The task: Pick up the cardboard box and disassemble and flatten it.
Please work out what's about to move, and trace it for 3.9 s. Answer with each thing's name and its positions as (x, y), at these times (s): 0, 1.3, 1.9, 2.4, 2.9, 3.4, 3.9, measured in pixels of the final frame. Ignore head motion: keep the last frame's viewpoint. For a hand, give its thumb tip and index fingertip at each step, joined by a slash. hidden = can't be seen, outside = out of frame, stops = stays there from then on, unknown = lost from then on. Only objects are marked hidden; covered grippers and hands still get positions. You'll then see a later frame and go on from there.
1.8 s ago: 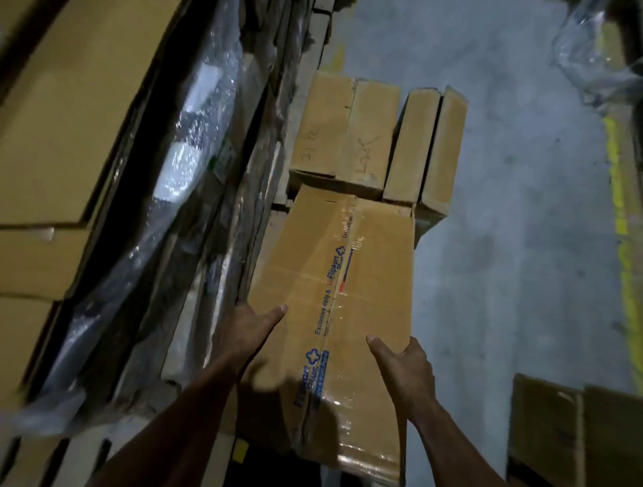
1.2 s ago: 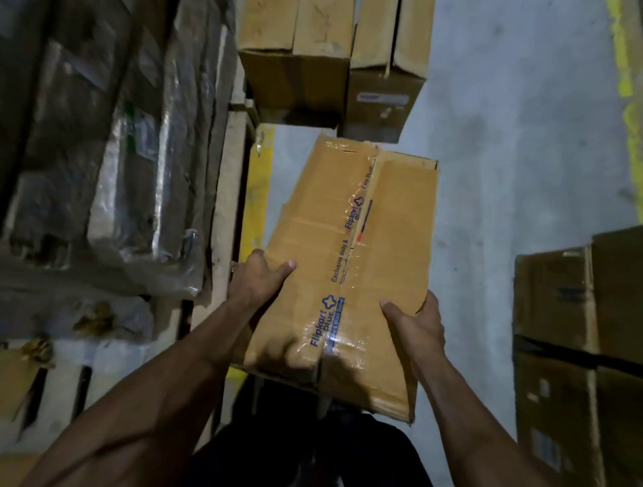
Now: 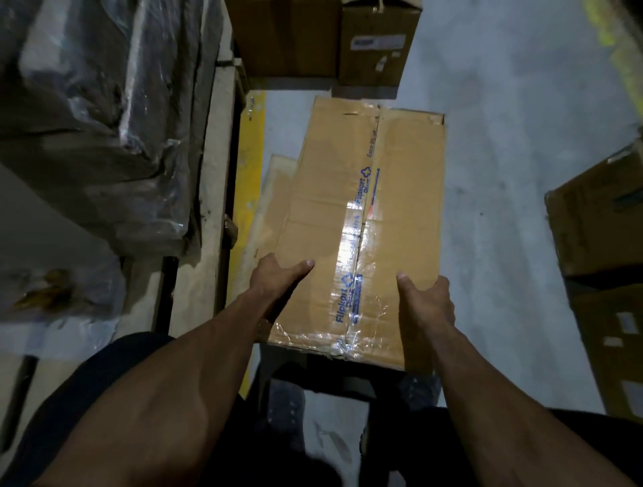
boAt cardboard box with Flipkart tape: (357, 233) (394, 222) (389, 216) (361, 175) (365, 198) (389, 200) (394, 205)
left hand: (310, 259)/(288, 260) (360, 268)/(347, 234) (335, 264)/(330, 247) (356, 225)/(334, 185) (337, 247)/(313, 226) (304, 241)/(302, 255) (300, 234)/(298, 249)
right hand: (404, 270)/(437, 278) (424, 256)/(432, 263) (446, 272)/(438, 277) (420, 245)/(405, 249) (421, 202)/(428, 229) (471, 219)/(466, 233) (476, 244)/(457, 255)

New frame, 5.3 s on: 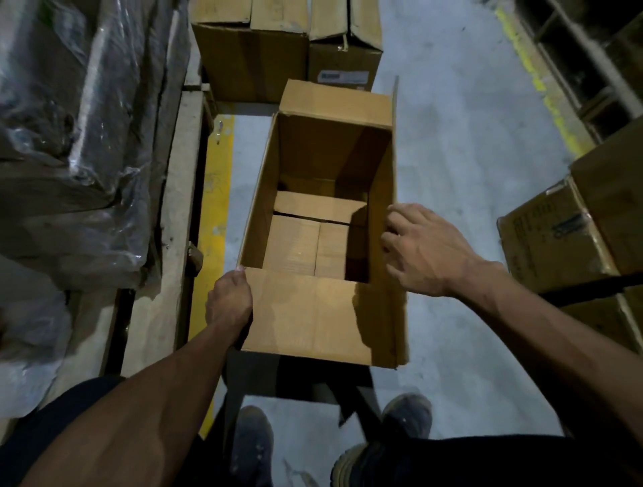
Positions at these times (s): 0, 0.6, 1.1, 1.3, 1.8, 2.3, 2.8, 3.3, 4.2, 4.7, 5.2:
boAt cardboard box with Flipkart tape: (321, 231) (323, 230) (328, 208) (326, 207) (328, 205) (323, 230) (301, 281) (303, 286) (311, 268) (348, 262) (379, 258)
left hand: (234, 263)/(242, 277) (233, 265)/(239, 278) (286, 242)/(276, 220) (317, 253)/(301, 250) (319, 254)/(305, 267) (300, 352)/(289, 332) (270, 414)/(280, 398) (283, 303)/(276, 284) (238, 255)/(235, 257) (243, 232)/(234, 230) (367, 335)/(355, 316)
right hand: (386, 259)/(396, 251) (381, 278)/(391, 292) (402, 250)/(392, 259) (413, 249)/(390, 263) (393, 279)/(387, 274) (391, 306)/(388, 284) (378, 385)/(377, 370) (373, 326)/(382, 319) (388, 277)/(389, 269) (451, 277)/(450, 265) (495, 283)/(486, 276)

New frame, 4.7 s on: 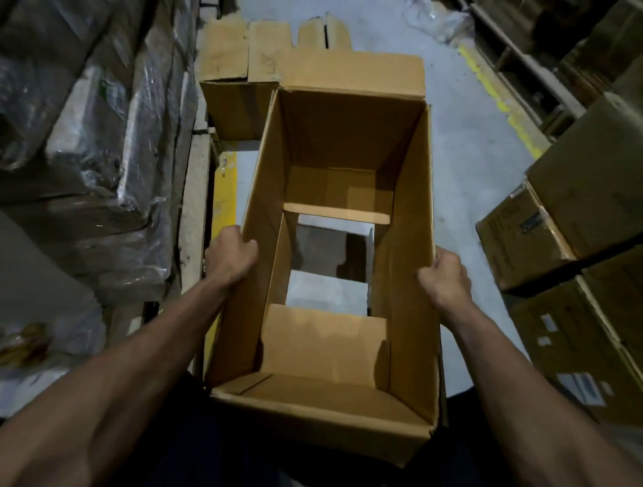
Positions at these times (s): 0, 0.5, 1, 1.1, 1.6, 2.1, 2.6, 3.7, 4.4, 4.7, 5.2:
boAt cardboard box with Flipkart tape: (337, 256) (359, 249) (335, 242) (333, 245) (359, 235) (358, 248) (380, 239) (457, 248) (474, 202) (420, 206) (401, 49)
left hand: (252, 238)/(244, 238) (358, 317)/(348, 304) (362, 356)/(347, 357) (361, 355)/(345, 379) (351, 286)/(345, 277) (275, 218)/(253, 214) (285, 228)/(274, 231) (369, 302)/(356, 269) (373, 293)/(372, 286) (369, 258)/(356, 267) (383, 15)/(362, 66)
right hand: (418, 261)/(417, 252) (451, 261)/(443, 256) (442, 244)/(441, 237) (443, 243)/(442, 237) (446, 246)/(444, 242) (446, 252)/(447, 240) (471, 249)/(480, 236) (503, 222)/(510, 208) (480, 206)/(488, 196) (422, 198)/(444, 184) (462, 242)/(467, 255)

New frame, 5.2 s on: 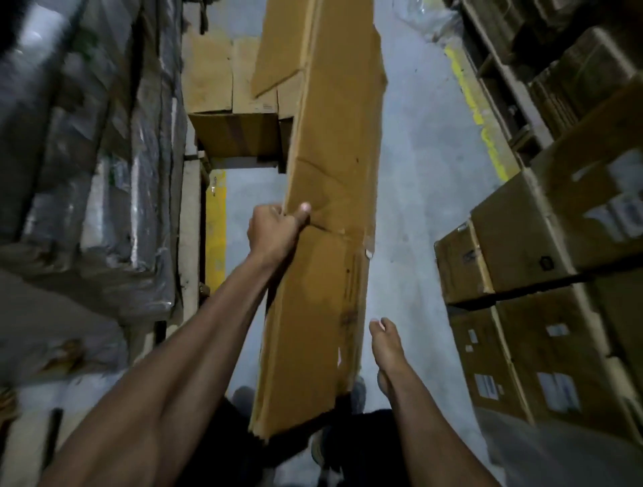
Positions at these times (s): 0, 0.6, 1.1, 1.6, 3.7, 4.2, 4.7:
boAt cardboard box with Flipkart tape: (323, 221) (399, 103) outside outside (371, 107) outside outside
left hand: (311, 203)/(299, 228) (311, 16)/(310, 57) outside (286, 3)/(309, 49) (203, 11)/(191, 67) unknown
right hand: (374, 319)/(384, 318) (571, 216)/(558, 228) (541, 66)/(525, 68) outside unknown

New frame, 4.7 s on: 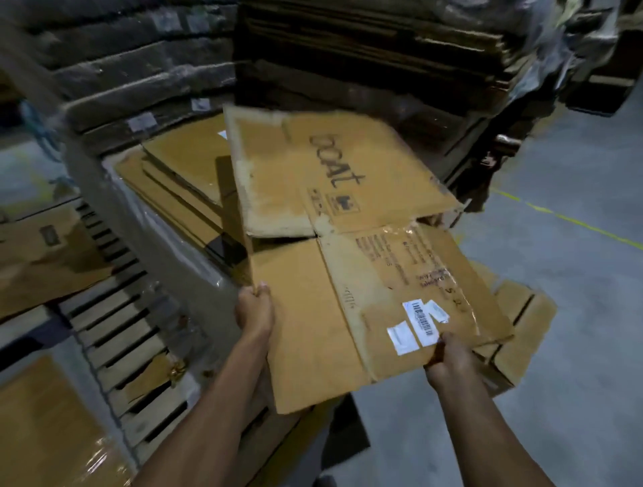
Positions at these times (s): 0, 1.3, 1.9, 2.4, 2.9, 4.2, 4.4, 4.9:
boAt cardboard box with Flipkart tape: (352, 246) (359, 200) (307, 173) (314, 159) (298, 154) (346, 168) (346, 168) hidden
left hand: (259, 282)/(264, 293) (265, 209)/(278, 218) (254, 196)/(233, 195) (353, 211)/(326, 199) (334, 212)/(313, 205) (464, 226)/(455, 227) (490, 253)/(480, 249) (515, 308)/(499, 303)

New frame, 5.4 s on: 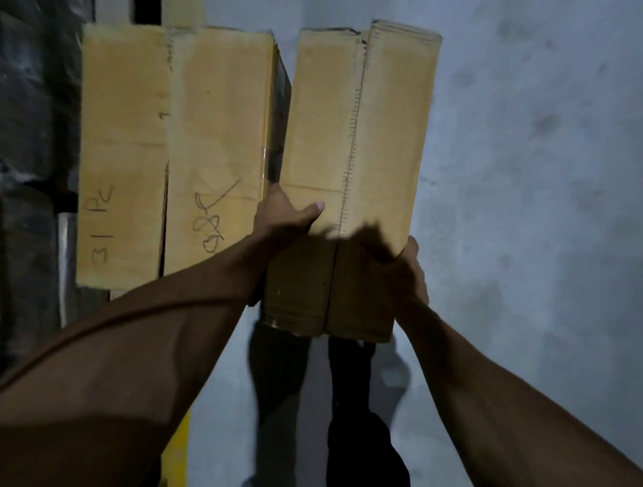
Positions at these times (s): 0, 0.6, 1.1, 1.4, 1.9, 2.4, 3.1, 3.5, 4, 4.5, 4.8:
narrow cardboard box with barcode label: (349, 186) (370, 242) outside outside outside outside outside outside outside outside outside
left hand: (325, 203)/(289, 195) (327, 266)/(300, 227) outside/(256, 455) outside outside outside outside outside outside outside outside
right hand: (358, 239)/(390, 240) (391, 296)/(422, 297) outside outside outside outside outside outside outside outside outside

